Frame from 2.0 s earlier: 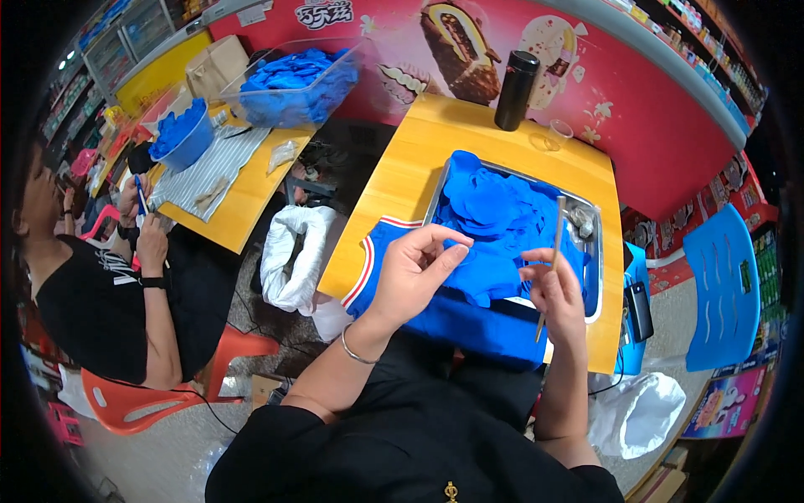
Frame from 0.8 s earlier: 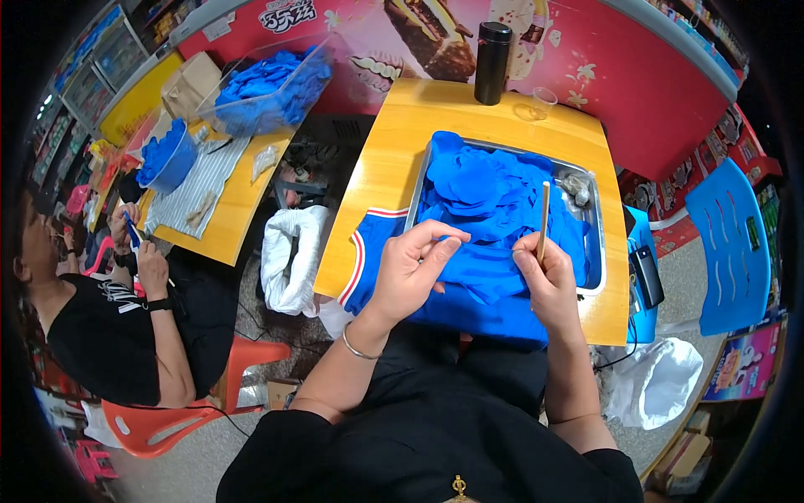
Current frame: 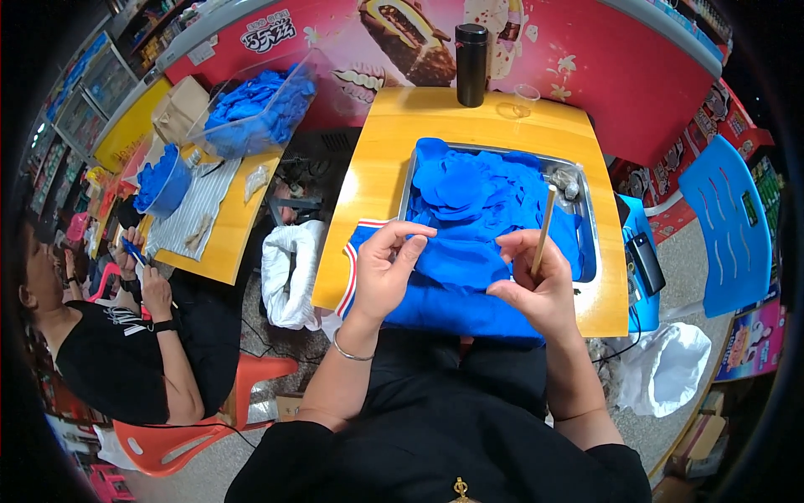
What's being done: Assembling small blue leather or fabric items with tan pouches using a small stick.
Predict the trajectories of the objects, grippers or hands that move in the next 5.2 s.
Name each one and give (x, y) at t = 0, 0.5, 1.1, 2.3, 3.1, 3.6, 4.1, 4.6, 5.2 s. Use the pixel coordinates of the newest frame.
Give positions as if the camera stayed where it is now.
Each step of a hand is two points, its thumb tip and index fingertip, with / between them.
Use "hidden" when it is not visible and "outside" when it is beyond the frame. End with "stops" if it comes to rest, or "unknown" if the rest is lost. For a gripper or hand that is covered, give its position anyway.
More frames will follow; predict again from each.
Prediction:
clear plastic pouch of tan paste: (564, 184) (564, 184) (564, 184) (564, 184) (534, 208) (470, 272) (481, 308) (466, 322) (473, 320)
blue fabric petal strip: (461, 264) (459, 259) (467, 248) (454, 247) stops
left hand: (427, 235)/(434, 231) (426, 230)/(434, 227) (431, 229)/(439, 225) (424, 279)/(427, 269) (482, 273)/(473, 228) (465, 261)/(459, 235) (477, 315)/(469, 298) (451, 299)/(459, 299) (472, 319)/(473, 299)
right hand: (491, 284)/(503, 240) (488, 288)/(503, 238) (505, 255)/(509, 240) (548, 215)/(551, 201) (550, 195)/(540, 195) (493, 260)/(485, 239) (498, 279)/(492, 269) (494, 298)/(471, 283) (487, 292)/(479, 274)

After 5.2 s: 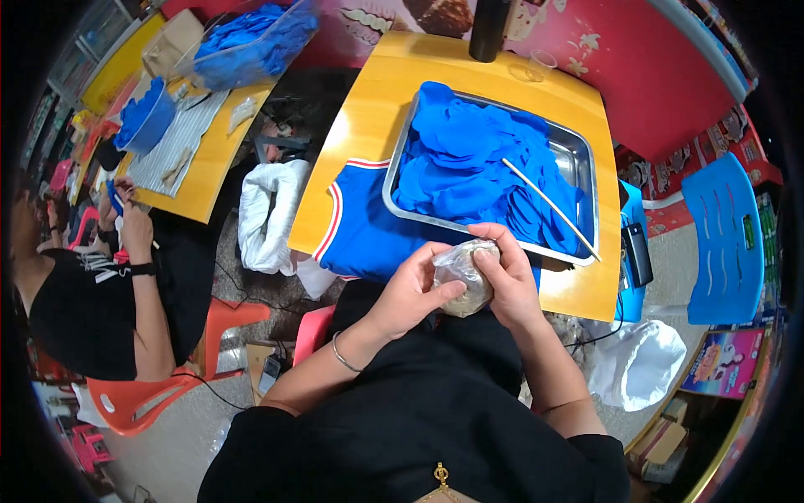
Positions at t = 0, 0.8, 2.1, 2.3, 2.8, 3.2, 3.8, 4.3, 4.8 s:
clear plastic pouch of tan paste: (465, 277) (475, 230) (492, 200) (508, 185) (512, 130) (483, 85) (475, 178) (473, 280) (479, 245)
left hand: (463, 275)/(465, 254) (467, 221)/(470, 217) (512, 189)/(517, 175) (508, 172)/(509, 151) (480, 139)/(472, 114) (415, 97)/(427, 87) (466, 172)/(471, 162) (471, 250)/(467, 249) (459, 214)/(468, 217)
right hand: (482, 248)/(475, 227) (508, 226)/(497, 213) (527, 195)/(522, 179) (533, 175)/(526, 177) (532, 114)/(534, 128) (476, 81)/(485, 92) (497, 146)/(501, 147) (485, 269)/(478, 259) (497, 229)/(492, 210)

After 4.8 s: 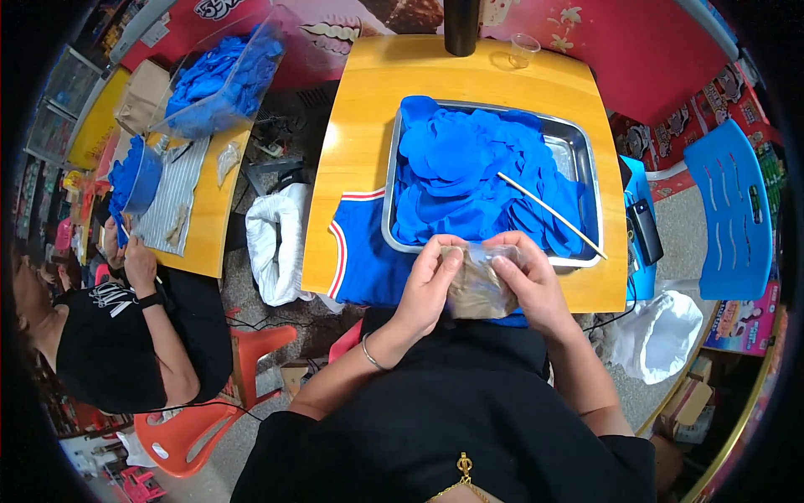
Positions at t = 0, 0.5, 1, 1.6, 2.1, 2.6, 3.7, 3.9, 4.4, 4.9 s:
clear plastic pouch of tan paste: (481, 282) (483, 274) (455, 263) (464, 262) (476, 275) (474, 271) (467, 294) (476, 303) (496, 292) (506, 282)
blue fabric petal strip: (442, 219) (442, 219) (442, 219) (442, 219) (442, 219) (442, 219) (442, 219) (442, 219) (459, 224) (463, 225)
left hand: (460, 247)/(469, 246) (474, 245)/(476, 236) (451, 230)/(449, 222) (440, 234)/(441, 222) (453, 240)/(453, 234) (454, 246)/(452, 237) (474, 277)/(466, 242) (481, 290)/(476, 256) (468, 240)/(469, 222) (463, 229)/(463, 219)
right hand: (497, 260)/(491, 239) (499, 238)/(493, 215) (477, 253)/(461, 249) (486, 246)/(485, 215) (505, 270)/(511, 229) (508, 278)/(518, 229) (480, 318)/(480, 259) (488, 317)/(489, 290) (505, 299)/(505, 302) (516, 291)/(511, 290)

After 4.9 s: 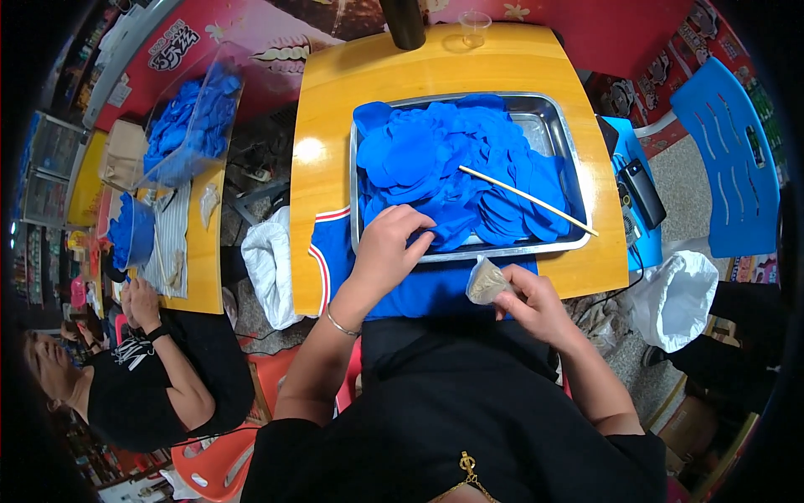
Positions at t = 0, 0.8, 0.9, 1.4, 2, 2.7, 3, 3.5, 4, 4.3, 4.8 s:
clear plastic pouch of tan paste: (487, 283) (467, 271) (467, 272) (469, 273) (470, 275) (482, 271) (485, 270) (478, 265) (478, 261) (480, 258) (491, 262)
blue fabric petal strip: (437, 229) (458, 237) (458, 238) (464, 240) (463, 242) (459, 239) (463, 240) (465, 242) (459, 240) (460, 241) (466, 239)
left hand: (435, 235)/(433, 225) (450, 255)/(451, 248) (451, 255)/(451, 249) (451, 261)/(453, 256) (457, 266)/(454, 258) (466, 262)/(457, 258) (466, 270)/(460, 264) (472, 274)/(458, 251) (461, 262)/(453, 246) (464, 265)/(457, 244) (465, 265)/(462, 257)
right hand: (498, 291)/(495, 289) (476, 279)/(480, 272) (478, 279)/(482, 272) (477, 277)/(488, 264) (478, 279)/(491, 263) (483, 273)/(485, 260) (481, 267)/(487, 252) (481, 255)/(488, 237) (471, 268)/(483, 241) (480, 263)/(482, 246) (496, 259)/(492, 245)

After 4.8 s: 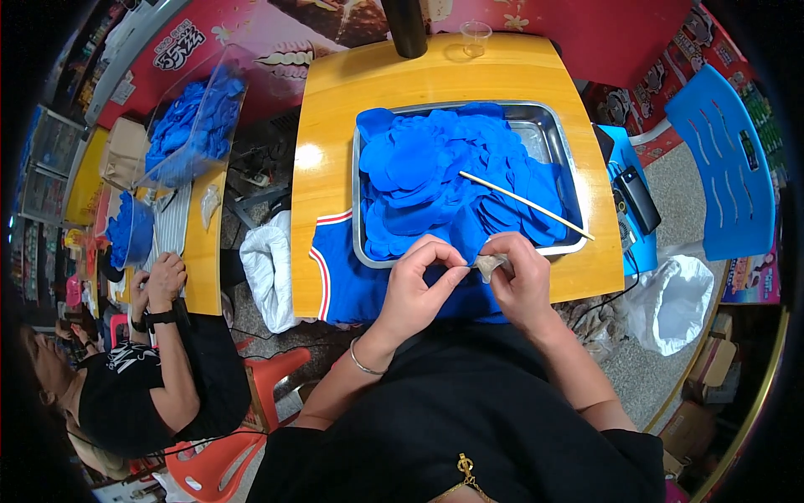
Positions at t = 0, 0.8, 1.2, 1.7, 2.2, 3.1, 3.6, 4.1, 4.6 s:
clear plastic pouch of tan paste: (490, 264) (491, 263) (486, 262) (481, 271) (477, 265) (470, 267) (486, 265) (488, 263) (498, 270)
blue fabric petal strip: (466, 241) (469, 240) (467, 240) (462, 243) (462, 244) (459, 247) (459, 247) (458, 260) (467, 263)
left hand: (465, 267)/(462, 259) (471, 272)/(462, 268) (467, 264)/(459, 258) (455, 266)/(451, 262) (461, 271)/(452, 270) (460, 274)/(452, 276) (464, 276)/(455, 273) (467, 287)/(452, 276) (467, 289)/(469, 279)
right hand: (495, 262)/(491, 247) (487, 265)/(492, 251) (486, 256)/(491, 245) (483, 272)/(478, 258) (483, 263)/(482, 254) (478, 269)/(474, 261) (475, 263)/(480, 257) (474, 266)/(483, 242) (480, 267)/(496, 244)

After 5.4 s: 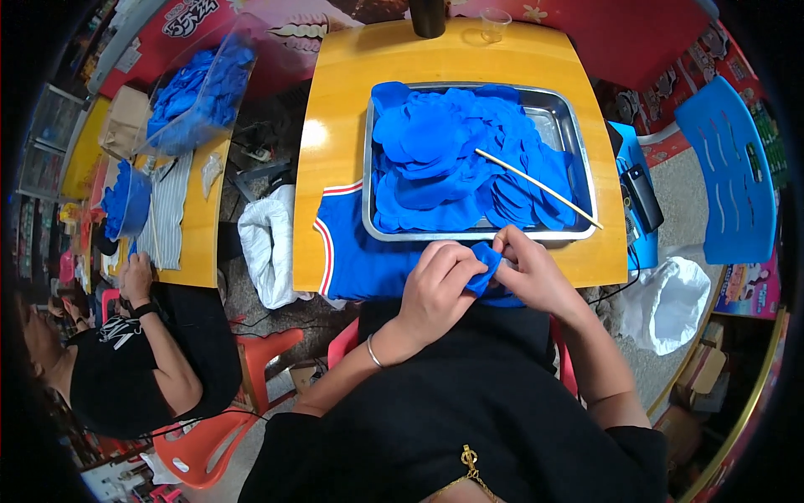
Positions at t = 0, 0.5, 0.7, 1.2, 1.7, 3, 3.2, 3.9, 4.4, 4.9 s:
clear plastic pouch of tan paste: (504, 266) (500, 276) (493, 268) (487, 264) (485, 276) (476, 255) (474, 257) (475, 260) (469, 266) (467, 280)
blue fabric petal strip: (482, 267) (460, 265) (461, 261) (465, 262) (468, 272) (455, 264) (453, 267) (459, 275) (448, 265) (452, 267)
left hand: (475, 280)/(481, 266) (472, 264)/(464, 256) (474, 265)/(469, 259) (472, 258)/(472, 251) (470, 267)/(471, 259) (449, 275)/(454, 267) (449, 273)/(450, 265) (455, 280)/(457, 271) (450, 271)/(449, 256) (449, 272)/(447, 264)
right hand: (495, 261)/(503, 250) (507, 296)/(491, 249) (508, 277)/(495, 256) (492, 268)/(489, 262) (504, 290)/(496, 278) (482, 261)/(479, 245) (475, 261)/(477, 243) (482, 255)/(477, 244) (473, 262)/(476, 251) (483, 276)/(471, 266)

